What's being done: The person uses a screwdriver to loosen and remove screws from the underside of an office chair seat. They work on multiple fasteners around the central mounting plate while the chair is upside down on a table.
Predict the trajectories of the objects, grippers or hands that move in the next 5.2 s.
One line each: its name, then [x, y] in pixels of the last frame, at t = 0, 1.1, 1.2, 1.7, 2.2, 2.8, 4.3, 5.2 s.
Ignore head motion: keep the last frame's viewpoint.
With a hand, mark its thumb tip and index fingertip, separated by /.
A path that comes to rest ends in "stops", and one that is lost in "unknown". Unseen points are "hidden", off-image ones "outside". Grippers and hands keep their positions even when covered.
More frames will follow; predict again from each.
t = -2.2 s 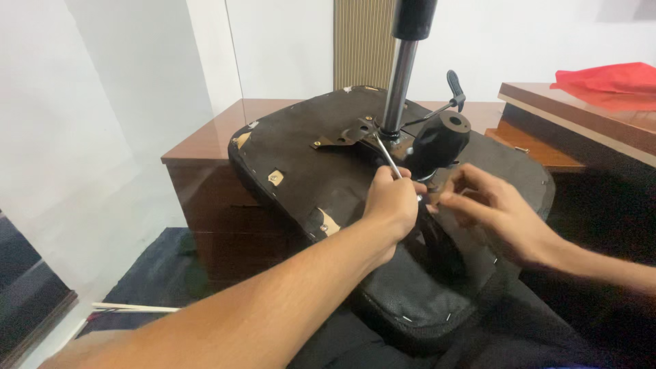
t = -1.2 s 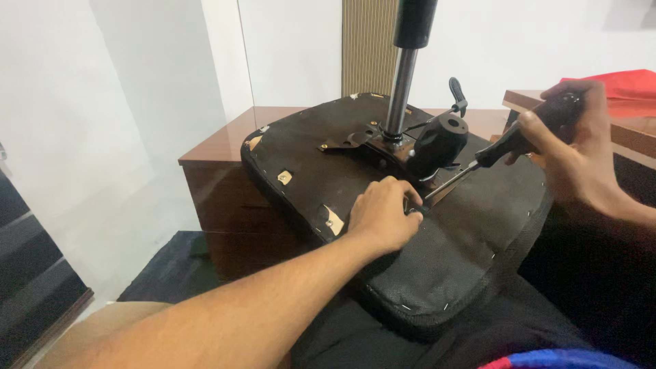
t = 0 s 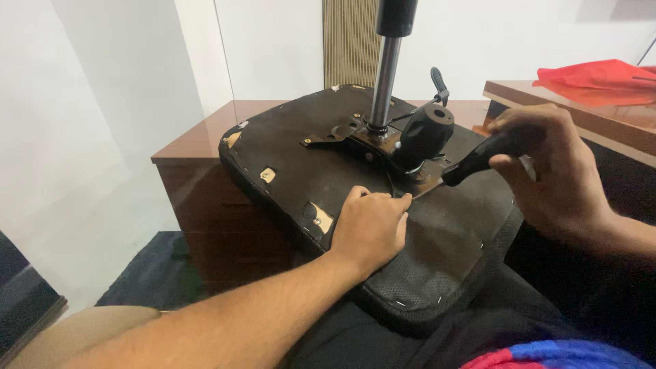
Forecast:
black-handled screwdriver: [467, 167] [476, 172] [475, 174] [471, 177] [474, 184] [472, 181] [474, 177] [476, 172]
left hand: [407, 216]/[409, 200] [421, 284]/[405, 195] [419, 295]/[405, 197] stops
right hand: [490, 161]/[513, 121] [531, 148]/[518, 131] [528, 148]/[515, 142] [516, 155]/[531, 125] [523, 162]/[509, 154] [520, 163]/[511, 141] [507, 162]/[515, 137] [513, 152]/[518, 131]

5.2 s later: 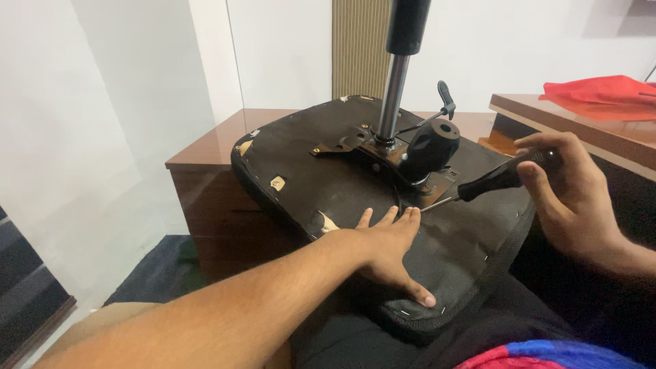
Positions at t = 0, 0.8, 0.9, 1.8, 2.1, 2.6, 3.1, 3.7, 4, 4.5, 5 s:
right hand: [519, 166]/[524, 146] [522, 169]/[522, 161] [518, 171]/[521, 157] [522, 168]/[513, 163] [519, 173]/[521, 153] [522, 176]/[513, 166] [516, 171]/[521, 151] [526, 169]/[518, 164] [519, 172]/[521, 163] [521, 173]/[524, 154] [532, 173]/[513, 175]

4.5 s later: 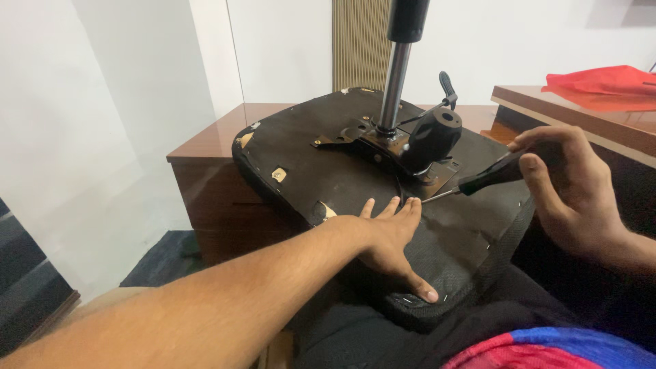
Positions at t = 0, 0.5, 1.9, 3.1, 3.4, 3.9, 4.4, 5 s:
right hand: [525, 161]/[528, 142] [537, 161]/[517, 163] [545, 143]/[528, 147] [538, 152]/[526, 145] [526, 153]/[523, 145] [523, 161]/[532, 133] [529, 156]/[523, 150] [521, 159]/[533, 133]

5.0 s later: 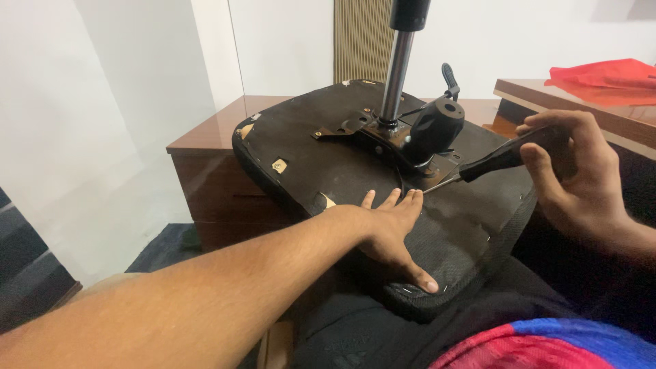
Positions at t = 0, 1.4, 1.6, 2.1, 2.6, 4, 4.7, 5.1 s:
black-handled screwdriver: [485, 165] [487, 179] [486, 179] [488, 178] [488, 178] [486, 168] stops
right hand: [524, 149]/[536, 122] [540, 155]/[515, 159] [534, 146]/[513, 158] [534, 150]/[514, 154] [538, 150]/[524, 147] [536, 141]/[533, 122] [532, 146]/[527, 146] [536, 149]/[531, 136]

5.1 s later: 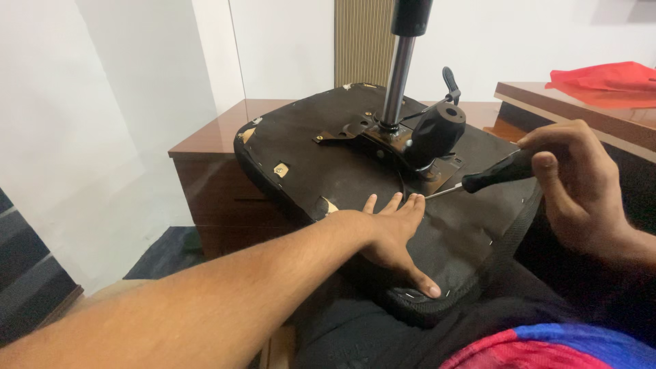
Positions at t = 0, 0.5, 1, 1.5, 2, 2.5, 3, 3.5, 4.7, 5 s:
right hand: [537, 156]/[532, 142] [542, 154]/[533, 142] [536, 152]/[531, 146] [530, 152]/[547, 121] [540, 153]/[525, 148] [530, 153]/[527, 145] [538, 150]/[532, 129] [535, 152]/[534, 143] [532, 153]/[529, 143] [529, 150]/[541, 121]

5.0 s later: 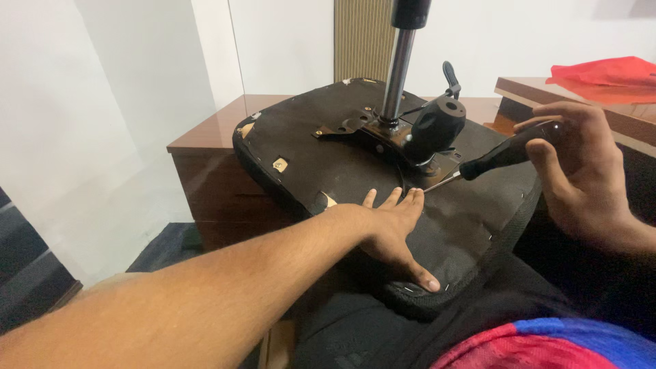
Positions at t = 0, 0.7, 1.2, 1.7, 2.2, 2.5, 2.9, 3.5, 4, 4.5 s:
right hand: [529, 142]/[542, 113] [532, 144]/[527, 143] [525, 147]/[542, 114] [532, 151]/[530, 135] [528, 149]/[532, 134] [525, 150]/[537, 128] [535, 153]/[525, 138] [523, 150]/[528, 136] stops

